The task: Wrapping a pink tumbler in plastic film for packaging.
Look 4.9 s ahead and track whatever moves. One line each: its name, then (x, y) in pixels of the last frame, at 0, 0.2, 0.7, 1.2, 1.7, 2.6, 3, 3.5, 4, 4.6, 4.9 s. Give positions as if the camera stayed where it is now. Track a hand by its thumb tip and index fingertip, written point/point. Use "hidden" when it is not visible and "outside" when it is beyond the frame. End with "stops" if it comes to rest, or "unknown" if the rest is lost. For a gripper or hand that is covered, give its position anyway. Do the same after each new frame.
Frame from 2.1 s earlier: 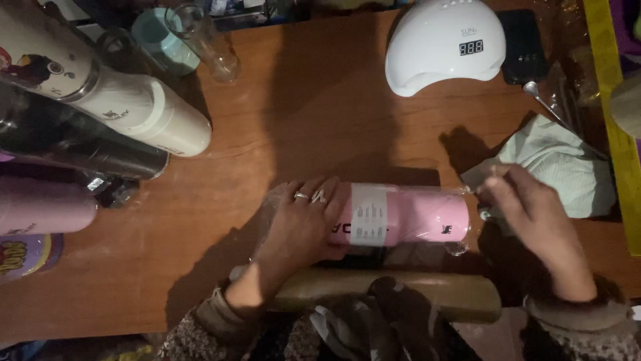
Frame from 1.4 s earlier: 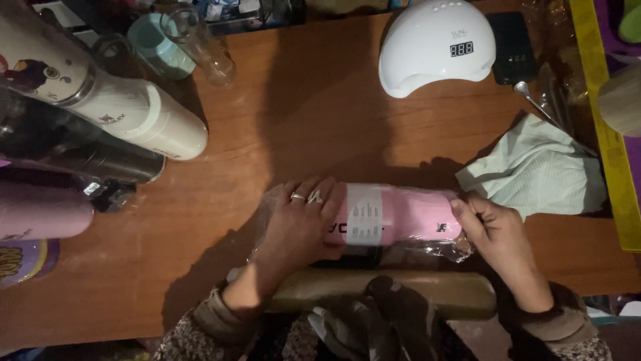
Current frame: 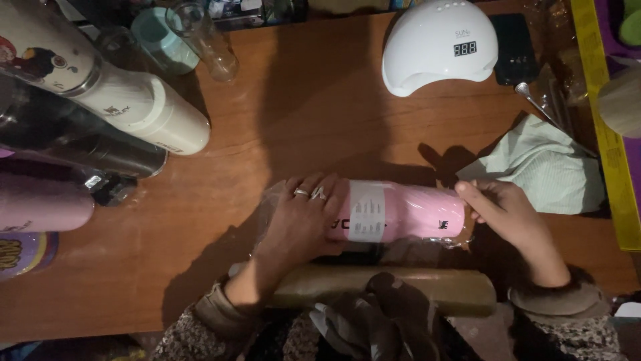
left hand: (345, 243)/(342, 179) (343, 247)/(343, 179) (339, 247)/(342, 178) (340, 239)/(343, 179) (342, 242)/(342, 179) (343, 242)/(344, 179) (344, 242)/(346, 180) (337, 242)/(350, 237) (352, 247)/(365, 238) (369, 246)/(379, 238) (368, 265)/(376, 248)
right hand: (462, 190)/(461, 205) (453, 196)/(457, 193) (457, 190)/(455, 191) (459, 189)/(456, 188) (451, 241)/(455, 229) (442, 252)/(447, 251) (451, 260)/(452, 257) (450, 267)/(450, 269) (462, 277)/(456, 266) (465, 279)/(467, 279) (463, 278)/(465, 280)

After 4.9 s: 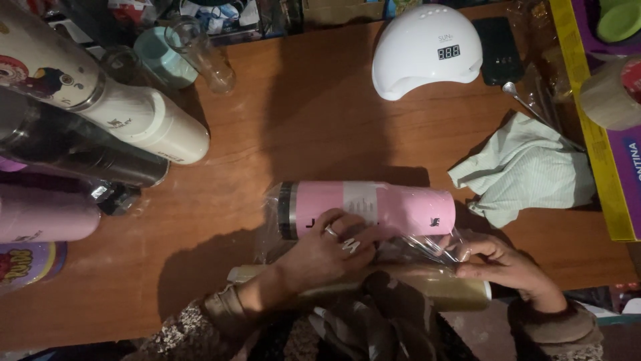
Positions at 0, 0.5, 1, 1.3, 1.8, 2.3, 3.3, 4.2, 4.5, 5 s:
left hand: (362, 265)/(369, 247) (389, 247)/(407, 237) (432, 243)/(449, 244) (441, 249)/(460, 251) (439, 268)/(453, 267) (448, 268)/(456, 266) (442, 274)/(445, 269) (439, 256)/(429, 266) (438, 251)/(434, 257) (421, 228)/(434, 186)
right hand: (457, 275)/(459, 277) (464, 280)/(469, 279) (478, 267)/(479, 264) (521, 222)/(466, 204) (483, 203)/(469, 184) (449, 201)/(449, 194) (451, 187)/(446, 193) stops

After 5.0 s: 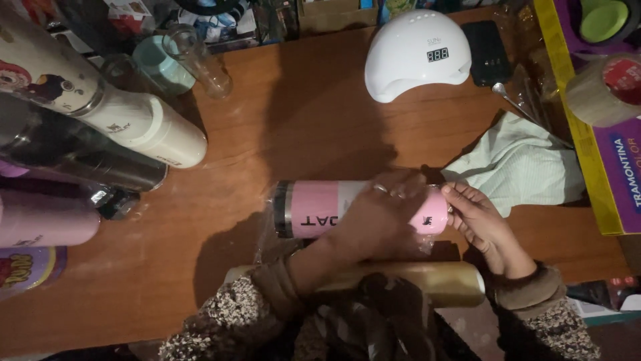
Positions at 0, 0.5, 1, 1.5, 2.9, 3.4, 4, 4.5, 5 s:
left hand: (418, 229)/(430, 186) (426, 241)/(427, 189) (427, 243)/(420, 202) (421, 226)/(413, 197) (261, 208)/(257, 194) (290, 183)/(282, 181) (263, 174)/(250, 168) (313, 221)/(294, 179) (337, 234)/(337, 175)
right hand: (449, 186)/(441, 191) (439, 185)/(430, 192) (413, 226)/(417, 168) (402, 243)/(401, 168) (404, 243)/(409, 185) (401, 242)/(408, 186) (405, 243)/(412, 187) (404, 241)/(414, 184) (405, 244)/(409, 182)

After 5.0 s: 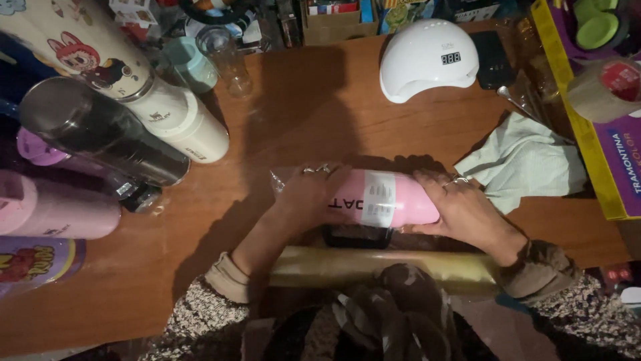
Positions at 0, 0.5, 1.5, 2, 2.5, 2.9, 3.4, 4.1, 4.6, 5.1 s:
pink tumbler with white label: (377, 199) (377, 198) (378, 201) (381, 202) (377, 198) (378, 199) (378, 196) (372, 184) (377, 168) (376, 151)
roll of plastic film: (374, 270) (374, 270) (374, 270) (374, 270) (374, 270) (374, 270) (374, 268) (370, 260) (366, 256) (361, 254)
left hand: (346, 224)/(345, 168) (346, 224)/(344, 165) (342, 225)/(343, 172) (343, 231)/(345, 168) (344, 224)/(345, 187) (360, 281)/(357, 251) (348, 268)/(358, 247) (351, 251)/(356, 236) (352, 275)/(357, 239) (361, 265)/(357, 235)
right hand: (411, 232)/(414, 172) (417, 229)/(415, 171) (455, 239)/(472, 169) (410, 238)/(402, 178) (405, 233)/(400, 180) (405, 232)/(393, 169) (406, 227)/(391, 162) (405, 208)/(387, 151) (406, 191)/(396, 139) (405, 173)/(390, 123)

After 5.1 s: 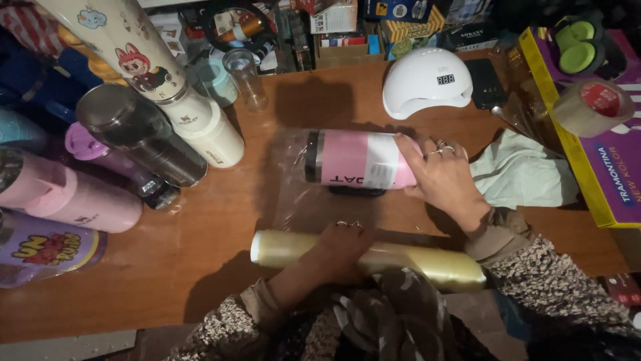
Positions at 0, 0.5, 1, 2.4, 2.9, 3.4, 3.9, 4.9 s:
pink tumbler with white label: (385, 160) (388, 154) (386, 166) (386, 176) (383, 188) (384, 191) (383, 194) (378, 203)
left hand: (368, 270)/(365, 241) (366, 265)/(369, 247) (365, 278)/(371, 239) (315, 201)/(326, 153) (312, 202)/(325, 161) (315, 206)/(320, 163) (314, 211)/(325, 164) (355, 252)/(358, 242)
right hand: (412, 183)/(399, 134) (411, 175)/(398, 130) (402, 170)/(397, 151) (420, 186)/(426, 155) (428, 227)/(442, 181) (449, 239)/(483, 147) (402, 229)/(389, 157) (398, 224)/(380, 177)

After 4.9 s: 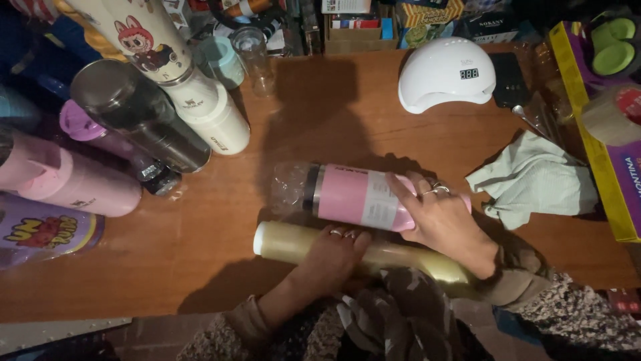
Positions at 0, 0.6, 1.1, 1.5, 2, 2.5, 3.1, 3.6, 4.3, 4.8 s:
left hand: (360, 249)/(363, 240) (363, 253)/(373, 242) (369, 277)/(369, 242) (367, 267)/(360, 251) (356, 230)/(357, 171) (339, 228)/(343, 171) (362, 233)/(367, 194) (380, 271)/(384, 231) (351, 270)/(358, 234) (346, 252)/(360, 238)
right hand: (406, 223)/(390, 174) (398, 221)/(375, 186) (385, 230)/(373, 189) (383, 229)/(372, 187) (381, 231)/(383, 183) (422, 231)/(427, 181) (468, 255)/(463, 232) (446, 291)/(448, 243) (381, 231)/(373, 157) (369, 230)/(351, 170)

